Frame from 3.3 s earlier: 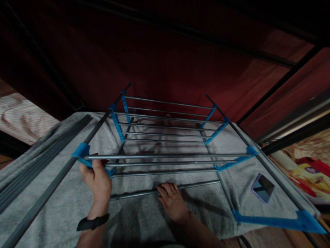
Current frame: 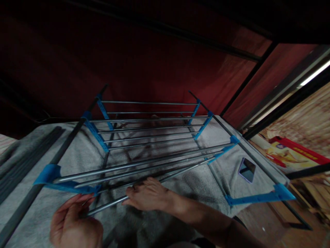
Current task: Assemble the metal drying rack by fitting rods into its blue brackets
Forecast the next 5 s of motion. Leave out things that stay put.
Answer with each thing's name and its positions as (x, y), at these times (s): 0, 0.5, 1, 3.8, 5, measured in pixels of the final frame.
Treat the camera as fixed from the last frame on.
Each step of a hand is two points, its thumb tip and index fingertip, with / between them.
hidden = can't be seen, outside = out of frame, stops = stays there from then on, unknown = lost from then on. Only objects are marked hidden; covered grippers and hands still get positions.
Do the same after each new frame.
silver metal rod: (155, 185) (164, 177) (165, 174) (161, 175) (160, 176)
left hand: (82, 201)/(80, 202) (58, 206)/(71, 200) (64, 183)/(83, 189) (61, 198)/(96, 185) (67, 193)/(94, 186)
right hand: (122, 205)/(130, 196) (127, 198)/(133, 192) (134, 188)/(135, 185) (114, 192)/(110, 189) (112, 192)/(94, 184)

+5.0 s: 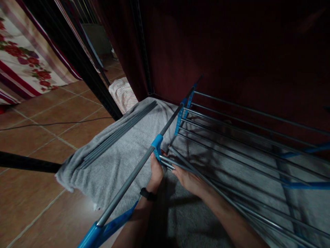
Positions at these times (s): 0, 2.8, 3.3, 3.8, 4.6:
metal drying rack with blue brackets: (227, 157) (216, 151) stops
silver metal rod: (214, 192) (199, 210) (203, 200) (207, 188) (210, 188)
left hand: (152, 150)/(162, 155) (171, 177)/(171, 173) unknown

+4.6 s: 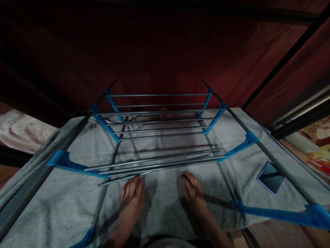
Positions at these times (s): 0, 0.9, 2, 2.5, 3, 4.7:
silver metal rod: (159, 169) (158, 186) (148, 190) stops
left hand: (143, 187)/(145, 179) (133, 198)/(141, 190) (197, 155)/(198, 153) (200, 154)/(201, 153) (234, 153)/(231, 149) unknown
right hand: (187, 186)/(181, 178) (192, 190)/(185, 182) (232, 153)/(233, 148) (230, 150)/(231, 147) (230, 153)/(229, 148) (230, 153)/(229, 150)

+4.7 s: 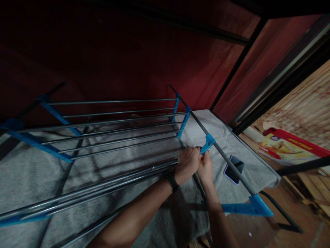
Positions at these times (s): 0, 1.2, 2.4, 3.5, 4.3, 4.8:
metal drying rack with blue brackets: (134, 145) hidden (127, 151) (126, 149) (125, 149) (123, 150)
silver metal rod: (98, 223) (98, 223) (102, 235) (86, 214) (85, 200) (79, 194)
silver metal rod: hidden (122, 188) (64, 214) stops

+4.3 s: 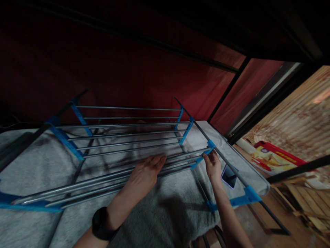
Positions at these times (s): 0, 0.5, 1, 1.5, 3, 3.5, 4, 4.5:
metal drying rack with blue brackets: (139, 148) (138, 148) (138, 152) (138, 152) (136, 152) stops
silver metal rod: (137, 171) (135, 166) (146, 162) (144, 165) (141, 166) (141, 167) (141, 168) (144, 165)
left hand: (151, 168)/(166, 158) (151, 165)/(166, 156) (159, 166)/(168, 158) (154, 172)/(161, 162) outside/(19, 191) outside/(15, 192) outside/(19, 195) outside/(18, 196)

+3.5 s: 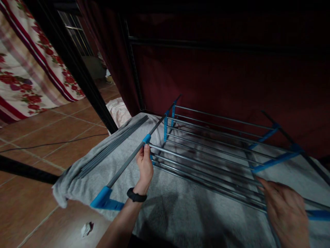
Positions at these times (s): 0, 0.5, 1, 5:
right hand: (262, 192)/(259, 178) (262, 193)/(259, 177) (261, 191)/(256, 176) (269, 195)/(254, 179)

